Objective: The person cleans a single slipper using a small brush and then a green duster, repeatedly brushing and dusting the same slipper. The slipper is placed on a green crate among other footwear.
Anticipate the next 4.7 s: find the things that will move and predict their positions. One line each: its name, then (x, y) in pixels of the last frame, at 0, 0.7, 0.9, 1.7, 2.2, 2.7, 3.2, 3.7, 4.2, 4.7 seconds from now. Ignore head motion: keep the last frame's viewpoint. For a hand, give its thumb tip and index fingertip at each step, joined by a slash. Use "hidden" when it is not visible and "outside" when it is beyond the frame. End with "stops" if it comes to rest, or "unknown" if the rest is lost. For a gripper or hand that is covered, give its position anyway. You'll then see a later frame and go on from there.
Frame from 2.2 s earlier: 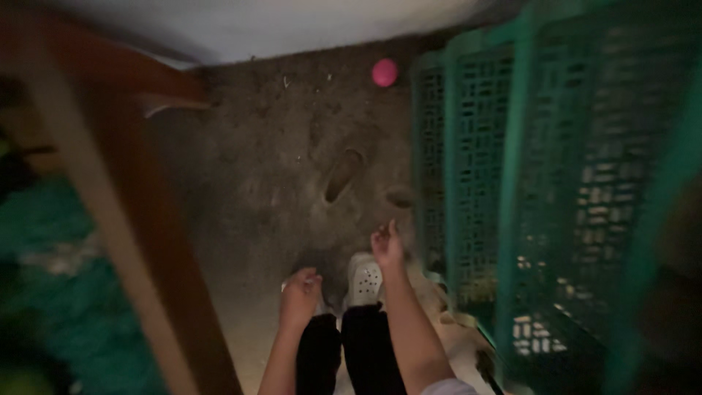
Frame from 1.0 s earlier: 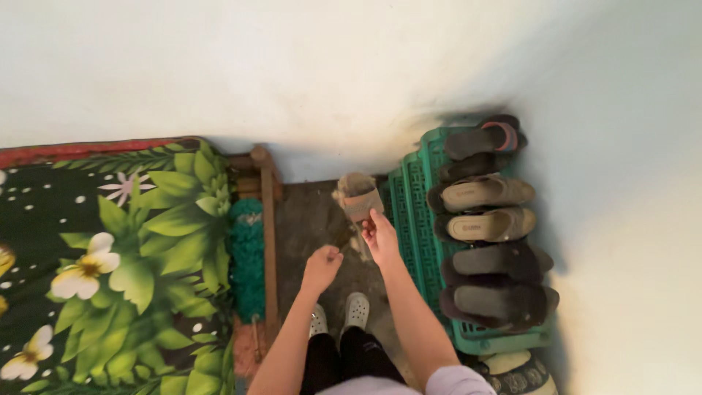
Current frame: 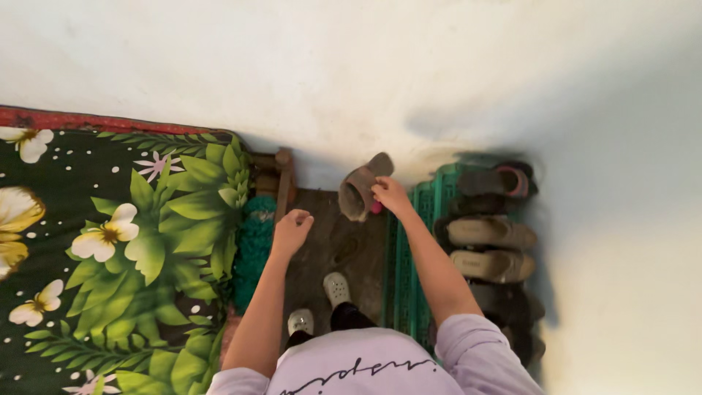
brown slipper with red and gray strap: (364, 187) (374, 175) (371, 170) (365, 161) (362, 189) (391, 153) (371, 163) (362, 158) (358, 162) (362, 155)
left hand: (310, 218)/(306, 215) (308, 216)/(302, 215) (304, 215)/(298, 214) (301, 220)/(296, 219) (301, 223)/(295, 222) (299, 227)/(294, 226) (317, 218)/(310, 216) (360, 182)/(345, 197) (341, 174)/(337, 184) (351, 173)/(344, 190)
right hand: (372, 185)/(372, 180) (372, 173)/(372, 172) (371, 165)/(374, 162) (374, 149)/(373, 156) (369, 179)/(374, 182) (389, 140)/(390, 144) (369, 176)/(373, 174) (369, 193)/(369, 190) (370, 186)/(373, 175) (367, 189)/(367, 182)

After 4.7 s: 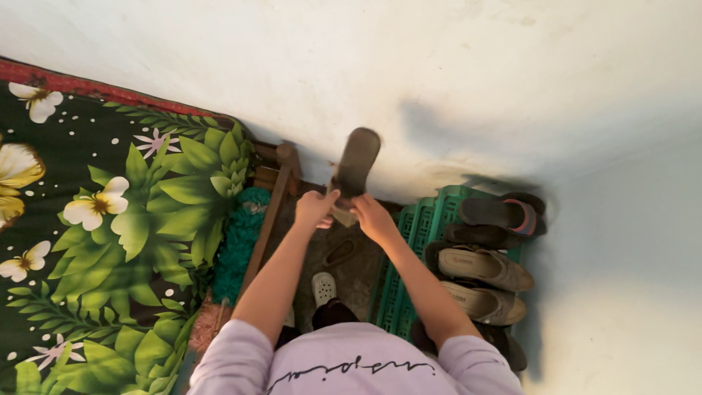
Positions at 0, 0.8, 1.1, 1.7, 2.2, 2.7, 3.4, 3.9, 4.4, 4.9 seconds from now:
brown slipper with red and gray strap: (352, 173) (365, 161) (357, 177) (363, 164) (347, 182) (372, 155) (373, 158) (362, 166) (330, 186) (373, 140)
left hand: (336, 192)/(328, 208) (281, 223)/(279, 229) (283, 224)/(282, 230) (290, 223)/(288, 229) (289, 222)/(286, 227) (281, 228)/(280, 235) stops
right hand: (353, 210)/(354, 203) (375, 155)/(375, 160) (359, 170)/(360, 168) (375, 162)/(375, 166) (349, 184)/(350, 180) (372, 148)/(376, 152) (369, 161)/(375, 162) (353, 177)/(360, 173) (333, 191)/(336, 186) (374, 144)/(379, 145)

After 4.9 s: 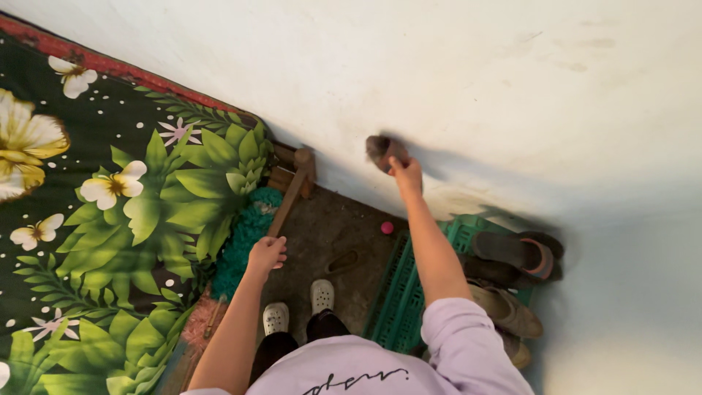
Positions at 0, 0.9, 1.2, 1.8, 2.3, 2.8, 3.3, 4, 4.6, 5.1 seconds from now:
brown slipper with red and gray strap: (387, 155) (364, 172) (343, 181) (346, 175) (355, 177) (351, 184) (296, 207) (208, 290) (180, 328) (195, 344)
left hand: (284, 238)/(282, 243) (295, 237)/(292, 242) (318, 227)/(307, 223) (326, 225)/(306, 210) (329, 224)/(311, 207) (326, 201)/(329, 213) (286, 220)/(288, 223) (200, 305)/(203, 310) (167, 346)/(169, 350) (183, 363)/(186, 371)
right hand: (388, 158)/(393, 160) (375, 174)/(371, 177) (352, 180)/(353, 188) (361, 185)/(358, 188) (365, 190)/(363, 193) (351, 200)/(346, 203) (307, 235)/(303, 240) (281, 250)/(280, 254) (249, 288)/(248, 292) (234, 311)/(236, 316)

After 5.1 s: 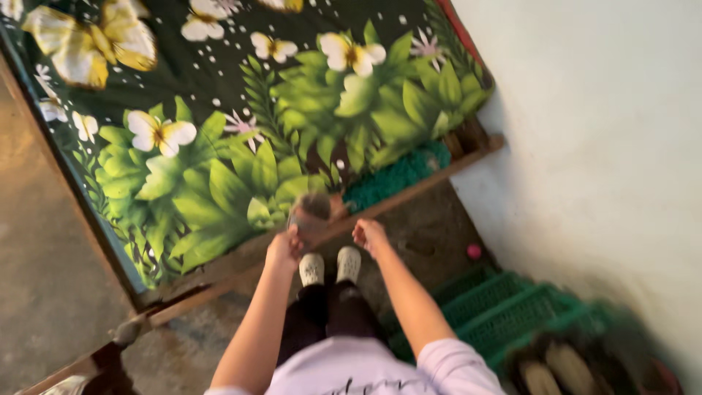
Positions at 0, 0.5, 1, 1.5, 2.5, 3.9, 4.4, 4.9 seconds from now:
brown slipper with red and gray strap: (311, 218) (301, 234) (296, 239) (302, 242) (415, 165) (519, 185) (547, 179) (572, 161)
fluffy green duster: (396, 178) (396, 178) (395, 191) (405, 197) (508, 203) (621, 286) (631, 254) (630, 265)
left hand: (295, 226)/(292, 233) (288, 245)/(289, 251) (283, 251)/(283, 256) (289, 252)/(289, 257) (406, 168)/(399, 168) (541, 196)/(536, 188) (555, 178)/(551, 173) (564, 160)/(560, 157)
right hand: (357, 218)/(357, 222) (342, 213)/(339, 214) (337, 206)/(337, 209) (362, 214)/(360, 219) (487, 251)/(478, 263) (565, 342)/(565, 350) (559, 338)/(558, 337) (548, 333)/(543, 332)

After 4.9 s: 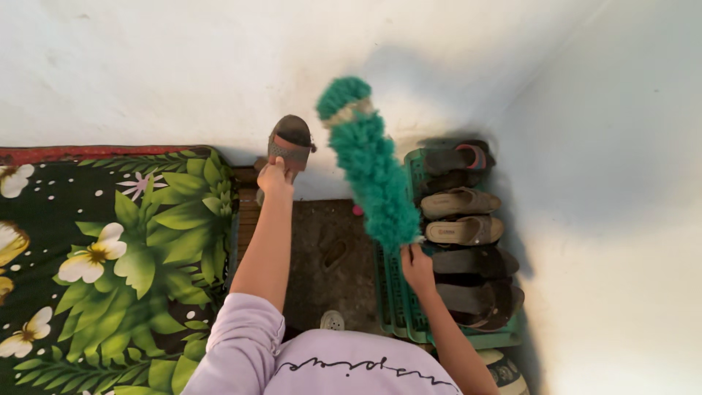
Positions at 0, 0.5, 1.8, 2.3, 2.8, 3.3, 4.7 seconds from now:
brown slipper with red and gray strap: (285, 151) (281, 139) (270, 148) (267, 167) (273, 167) (261, 162) (260, 159)
fluffy green duster: (371, 169) (384, 190) (380, 206) (341, 172) (371, 168) (394, 186) (383, 187)
left hand: (279, 158)/(278, 157) (274, 148)/(273, 149) (267, 148)/(265, 146) (281, 159)/(278, 155) (286, 170)/(278, 166) (275, 166)/(270, 164) (273, 166)/(268, 161)
right hand: (404, 249)/(405, 249) (409, 257)/(414, 258) (413, 260)/(420, 262) (395, 253)/(401, 254) (407, 248)/(411, 247) (422, 252)/(429, 253) (409, 247)/(416, 247)

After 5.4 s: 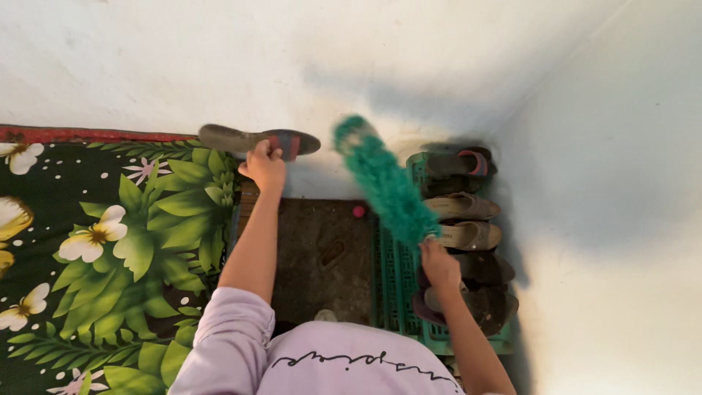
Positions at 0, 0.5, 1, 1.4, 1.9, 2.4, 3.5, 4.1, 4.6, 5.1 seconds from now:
brown slipper with red and gray strap: (261, 142) (271, 146) (275, 145) (270, 144) (291, 128) (300, 124) (275, 97) (261, 85) (286, 118) (263, 132)
fluffy green duster: (386, 184) (342, 161) (402, 173) (343, 176) (395, 191) (365, 169) (353, 157) (339, 161) (372, 148) (379, 187)
left hand: (277, 150)/(272, 146) (277, 138)/(276, 134) (260, 153)/(262, 151) (268, 143)/(269, 137) (277, 134)/(277, 130) (287, 130)/(291, 123) (263, 111)/(268, 105) (257, 106)/(262, 99) (273, 128)/(275, 124) (255, 142)/(254, 139)
right hand: (422, 248)/(431, 249) (395, 249)/(401, 251) (420, 248)/(424, 249) (402, 255)/(408, 258) (423, 263)/(429, 265) (393, 250)/(395, 249) (389, 250)/(391, 248) (386, 251)/(388, 249) (410, 246)/(414, 247) (410, 256)/(416, 255)

